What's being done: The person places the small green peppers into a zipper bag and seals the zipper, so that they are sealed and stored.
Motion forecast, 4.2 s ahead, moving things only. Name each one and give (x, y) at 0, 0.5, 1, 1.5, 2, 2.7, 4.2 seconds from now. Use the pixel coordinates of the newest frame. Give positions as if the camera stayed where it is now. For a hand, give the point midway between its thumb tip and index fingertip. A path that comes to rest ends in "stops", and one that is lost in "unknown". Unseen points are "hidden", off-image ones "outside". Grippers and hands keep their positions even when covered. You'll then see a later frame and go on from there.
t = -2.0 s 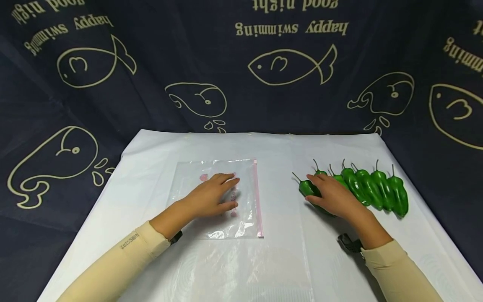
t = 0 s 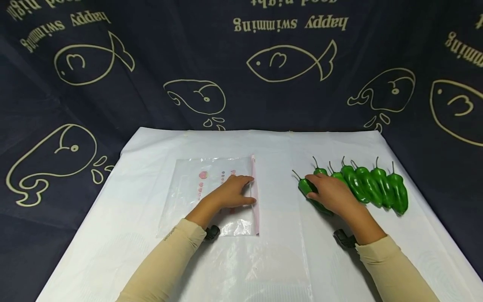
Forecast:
small green pepper: (312, 194) (313, 194) (310, 192) (296, 191) (285, 188) (275, 188) (261, 179)
right hand: (309, 188) (309, 188) (306, 183) (294, 178) (284, 176) (274, 176) (264, 168)

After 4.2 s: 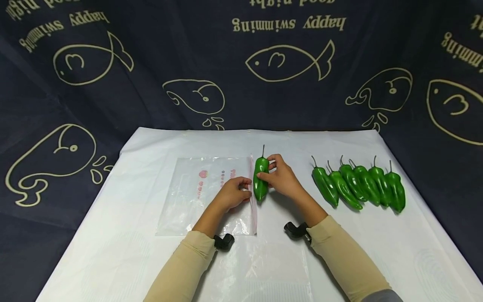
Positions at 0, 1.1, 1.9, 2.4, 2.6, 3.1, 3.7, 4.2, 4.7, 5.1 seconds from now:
small green pepper: (260, 179) (257, 191) (255, 194) (254, 195) (253, 195) (251, 194) (246, 194) (240, 196) stops
right hand: (263, 168) (257, 179) (256, 182) (257, 182) (257, 181) (257, 177) (255, 174) (251, 174) (250, 172) (255, 174)

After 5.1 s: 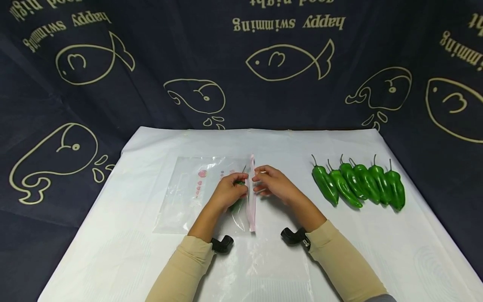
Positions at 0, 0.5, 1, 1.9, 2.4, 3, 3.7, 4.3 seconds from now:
right hand: (256, 173) (277, 168) (304, 168) (322, 170) (321, 172) stops

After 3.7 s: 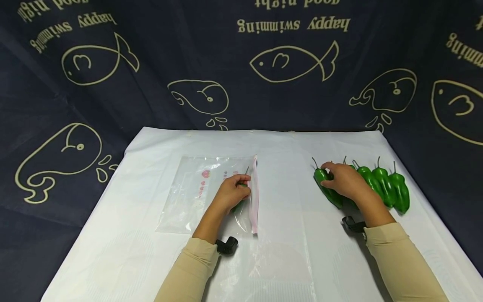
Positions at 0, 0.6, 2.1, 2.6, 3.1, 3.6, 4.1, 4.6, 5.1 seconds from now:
small green pepper: (327, 187) (326, 187) (299, 185) (284, 183) (268, 184) (259, 186) (258, 190) (256, 193) (255, 193)
right hand: (323, 176) (322, 176) (298, 174) (285, 171) (269, 170) (260, 173) (258, 177) (257, 180) (258, 180)

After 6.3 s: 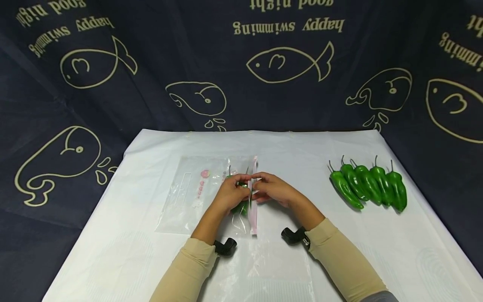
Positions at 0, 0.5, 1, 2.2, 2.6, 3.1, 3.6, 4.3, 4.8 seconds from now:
right hand: (252, 183) (254, 183) (267, 181) (316, 174) (329, 174) (336, 173) (340, 175) (337, 179) (336, 182)

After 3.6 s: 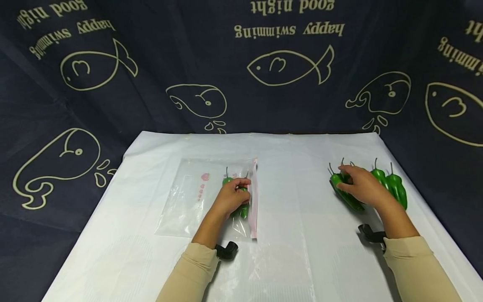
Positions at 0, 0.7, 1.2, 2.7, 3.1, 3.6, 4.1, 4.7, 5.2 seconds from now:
curved small green pepper: (344, 193) (343, 194) (341, 194) (324, 189) (311, 189) (305, 191) (295, 188) (279, 188) (264, 189)
right hand: (340, 178) (338, 181) (336, 184) (320, 176) (310, 174) (303, 177) (294, 176) (279, 174) (266, 175)

